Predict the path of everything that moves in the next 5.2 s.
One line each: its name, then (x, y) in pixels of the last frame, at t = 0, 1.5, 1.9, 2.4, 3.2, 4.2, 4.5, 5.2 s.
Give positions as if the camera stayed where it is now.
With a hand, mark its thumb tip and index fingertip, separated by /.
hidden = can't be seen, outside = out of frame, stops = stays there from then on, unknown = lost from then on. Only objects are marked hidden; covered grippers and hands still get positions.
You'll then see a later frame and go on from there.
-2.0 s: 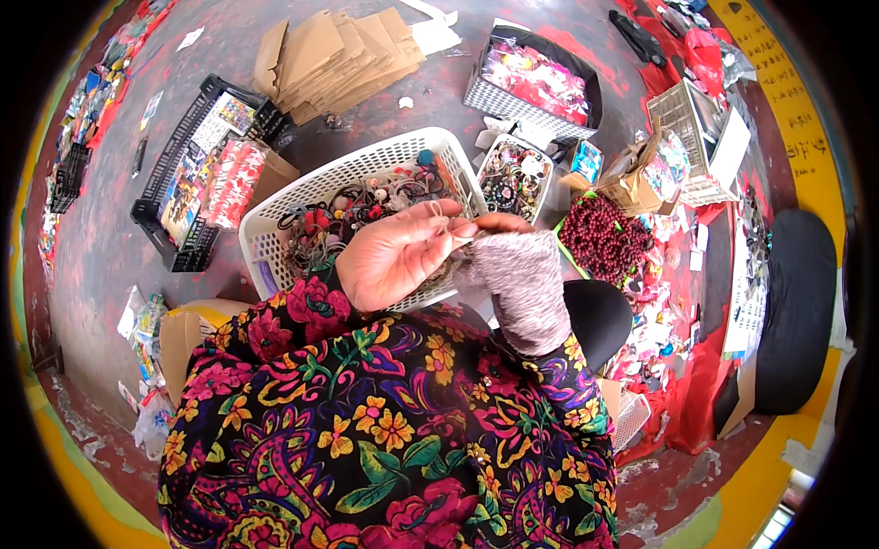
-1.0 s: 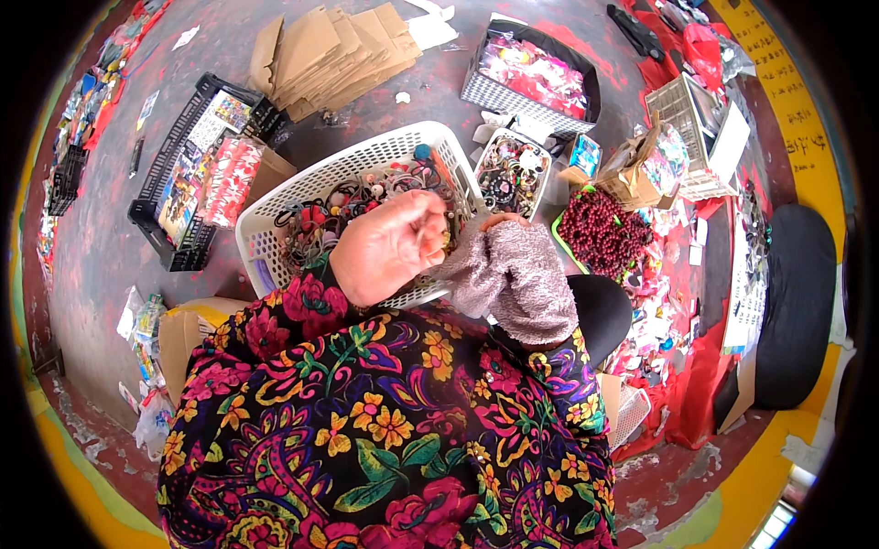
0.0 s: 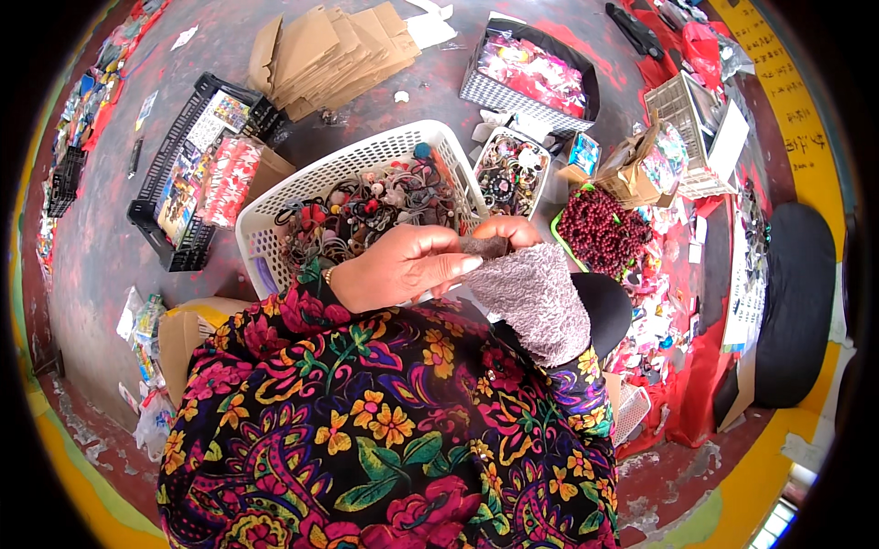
mauve fuzzy cloth: (533, 296) (543, 321) (546, 311) (598, 227) (555, 405) (567, 310) (569, 289) (526, 283)
bunch of hair ties with teal pompom and pearls: (422, 154) (422, 154) (422, 154) (422, 154) (422, 154) (415, 193) (411, 234) (433, 314)
left hand: (466, 261)/(456, 276) (459, 275)/(445, 306) (451, 271)/(462, 267) (381, 192)/(397, 190) (411, 227)/(405, 218) (388, 168)/(408, 162) (407, 186)/(428, 204) (475, 275)/(470, 285)
right hand: (473, 271)/(480, 238) (488, 321)/(484, 303) (481, 302)/(483, 296) (569, 215)/(567, 200) (490, 548)/(448, 494) (570, 271)/(534, 259) (540, 245)/(532, 214) (485, 249)/(489, 243)

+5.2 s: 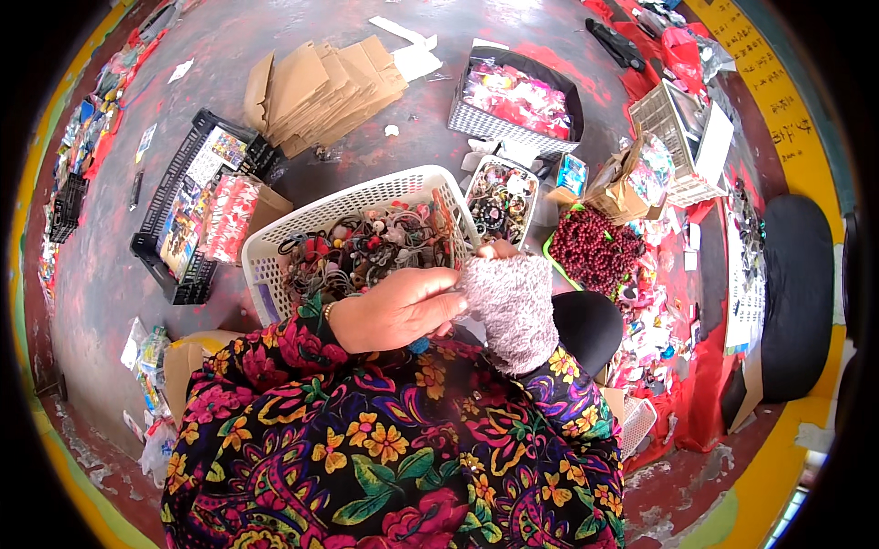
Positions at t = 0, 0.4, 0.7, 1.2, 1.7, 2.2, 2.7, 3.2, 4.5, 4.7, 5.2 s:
mauve fuzzy cloth: (511, 307) (517, 295) (519, 297) (517, 294) (509, 316) (527, 294) (510, 315) (531, 317) (514, 307) (513, 316) (521, 307)
bunch of hair ties with teal pompom and pearls: (423, 342) (454, 293) (453, 296) (455, 287) (448, 297) (455, 292) (439, 241) (446, 264) (438, 253) (441, 253) (446, 253)
left hand: (461, 303)/(457, 313) (459, 298)/(452, 301) (457, 303)/(450, 297) (460, 303)/(459, 301) (458, 310)/(461, 322) (443, 256)/(473, 271) (411, 217)/(429, 220) (451, 264)/(452, 253) (453, 270)/(453, 260) (449, 266)/(454, 257) (446, 258)/(462, 266)
right hand: (470, 279)/(474, 273) (485, 272)/(479, 246) (492, 268)/(480, 249) (470, 281)/(475, 254) (448, 306)/(446, 268) (489, 271)/(492, 244) (468, 269)/(472, 244) (483, 290)/(476, 269) (478, 270)/(483, 250) (456, 292)/(467, 263) (499, 260)/(491, 261)

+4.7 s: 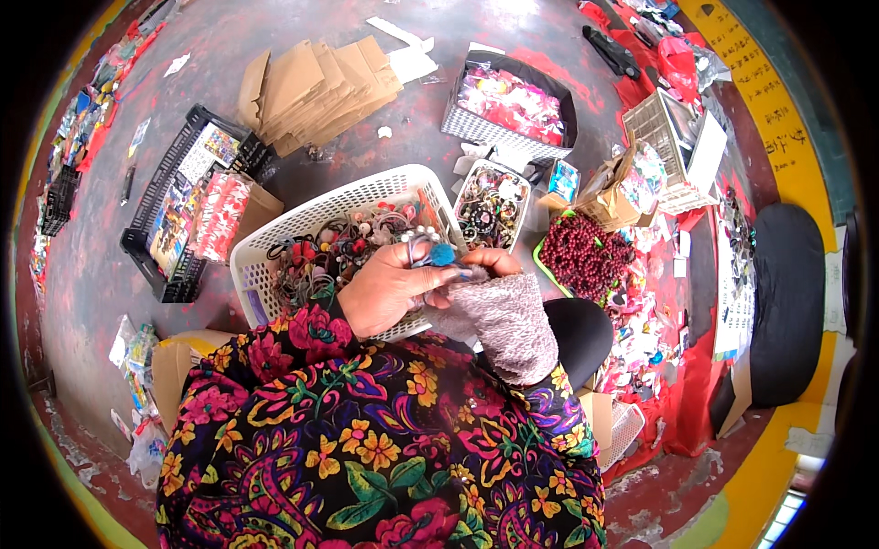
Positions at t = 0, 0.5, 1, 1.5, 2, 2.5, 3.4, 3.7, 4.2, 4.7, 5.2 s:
mauve fuzzy cloth: (505, 323) (513, 313) (514, 322) (513, 329) (511, 325) (532, 315) (510, 331) (511, 327) (510, 331) (507, 328) (512, 338)
bunch of hair ties with teal pompom and pearls: (435, 258) (440, 258) (444, 265) (442, 260) (432, 257) (442, 276) (439, 289) (440, 286) (441, 257) (447, 269) (460, 287)
left hand: (442, 271)/(448, 262) (440, 262)/(455, 271) (449, 275)/(460, 288) (448, 272)/(461, 275) (438, 269)/(448, 272) (448, 291)/(464, 298) (449, 306)/(442, 297) (459, 309)/(445, 308) (439, 261)/(449, 260) (457, 299)/(461, 302) (441, 322)/(444, 301)
right hand: (449, 297)/(461, 268) (493, 266)/(485, 267) (476, 278)/(481, 268) (467, 284)/(472, 271) (469, 299)/(470, 294) (493, 286)/(496, 237) (458, 296)/(461, 274) (469, 288)/(476, 274) (461, 289)/(474, 259) (466, 282)/(453, 270) (459, 297)/(464, 282)

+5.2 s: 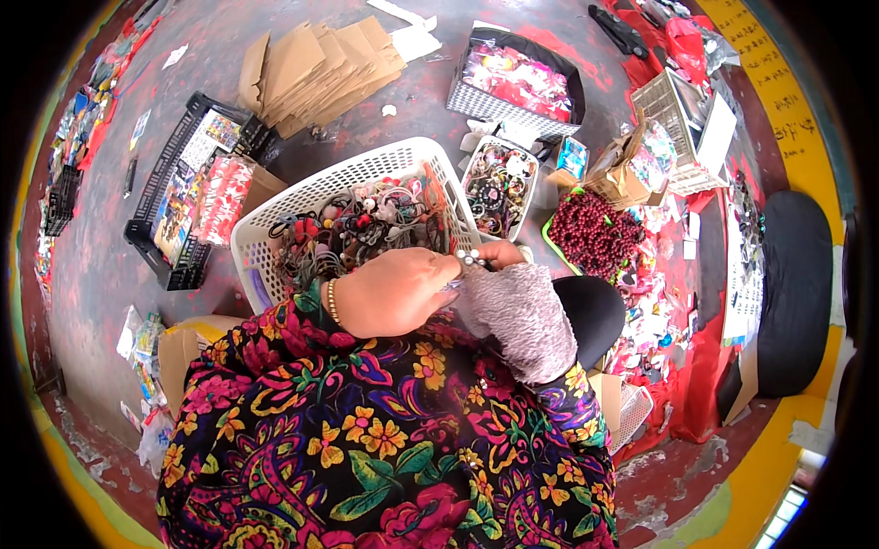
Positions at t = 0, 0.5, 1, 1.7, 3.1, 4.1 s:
mauve fuzzy cloth: (522, 316) (572, 206) (568, 232) (541, 287) (530, 283) (515, 283)
left hand: (448, 299)/(450, 277) (392, 227)/(400, 213) (363, 208)/(368, 203) (392, 207)/(385, 201) (454, 263)/(471, 242) (461, 267)/(461, 254)
right hand: (467, 272)/(471, 257) (554, 167)/(546, 167) (545, 228)/(548, 192) (536, 259)/(529, 263) (491, 265)/(483, 247) (478, 265)/(470, 249)

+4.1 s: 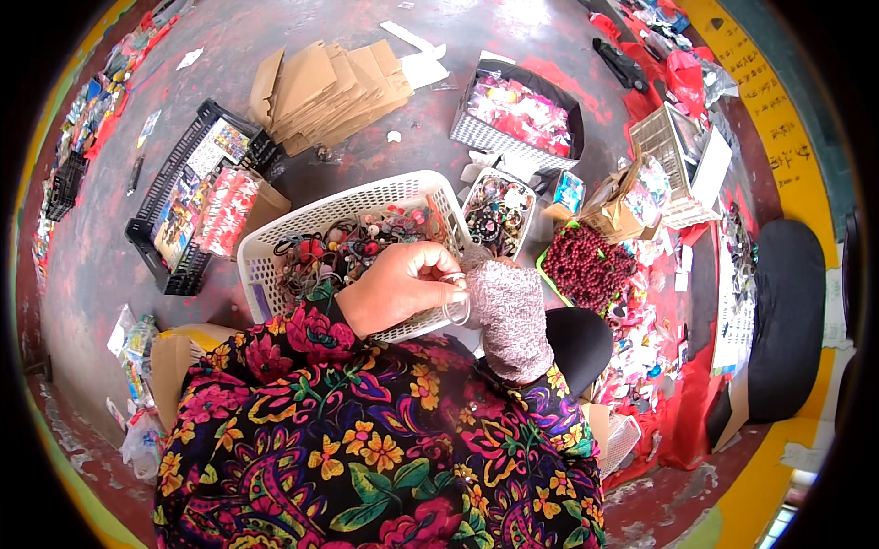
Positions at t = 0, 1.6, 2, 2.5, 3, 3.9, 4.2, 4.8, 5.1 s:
mauve fuzzy cloth: (508, 313) (516, 311) (539, 311) (512, 338) (512, 337) (534, 340) (530, 344) (527, 336) (529, 337)
pale pink hair tie with white ornament: (456, 295) (441, 257) (453, 274) (443, 298) (456, 313) (466, 302) (468, 304) (464, 312) (467, 322)
left hand: (458, 296)/(458, 283) (425, 237)/(438, 226) (452, 289)/(462, 270) (456, 319)/(457, 309) (462, 324)/(464, 310) (461, 309)/(462, 309) (459, 313)/(464, 314) (459, 323)/(463, 317) (461, 328)/(464, 322)
right hand: (474, 294)/(467, 279) (503, 261)/(479, 274) (530, 263)/(505, 259) (471, 313)/(464, 299) (475, 309)/(475, 296) (488, 316)/(479, 304) (483, 315)/(482, 307) (476, 316)/(481, 307) (477, 320)/(479, 309)

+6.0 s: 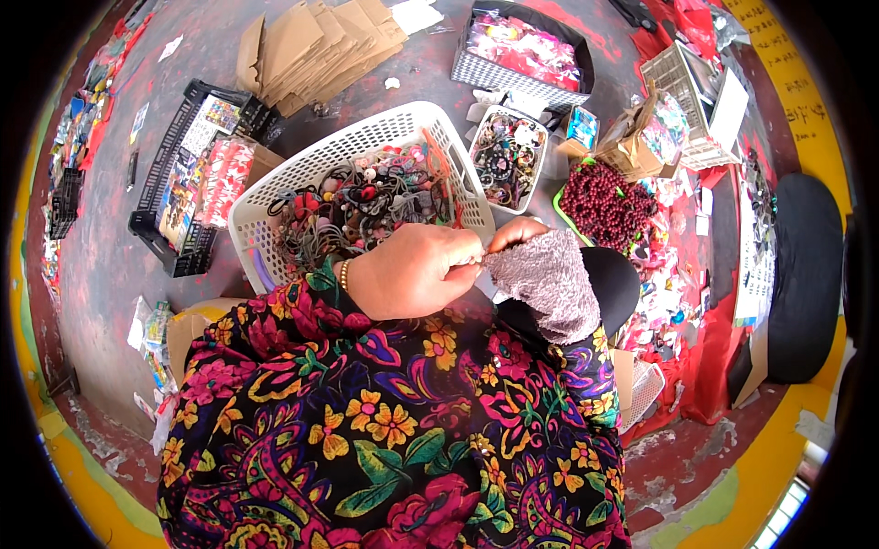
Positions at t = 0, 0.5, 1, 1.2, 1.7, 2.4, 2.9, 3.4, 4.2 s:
mauve fuzzy cloth: (547, 281) (530, 280) (536, 277) (550, 274) (545, 281) (528, 284) (558, 264) (561, 271) (536, 267)
pale pink hair tie with white ornament: (479, 258) (481, 249) (482, 239) (479, 231) (477, 233) (470, 233) (475, 213) (468, 226) (488, 245)
left hand: (475, 270)/(474, 263) (473, 264)/(476, 253) (474, 243)/(487, 239) (472, 230)/(486, 227) (476, 244)/(490, 237) (476, 246)/(488, 238) (464, 212)/(478, 207) (466, 225)/(474, 220) (487, 258)/(495, 237)
right hand: (489, 261)/(496, 253) (480, 271)/(481, 255) (492, 254)/(488, 247) (517, 231)/(508, 225) (494, 254)/(496, 249) (478, 257)/(491, 254) (545, 214)/(548, 208) (521, 230)/(519, 223) (484, 250)/(488, 234)

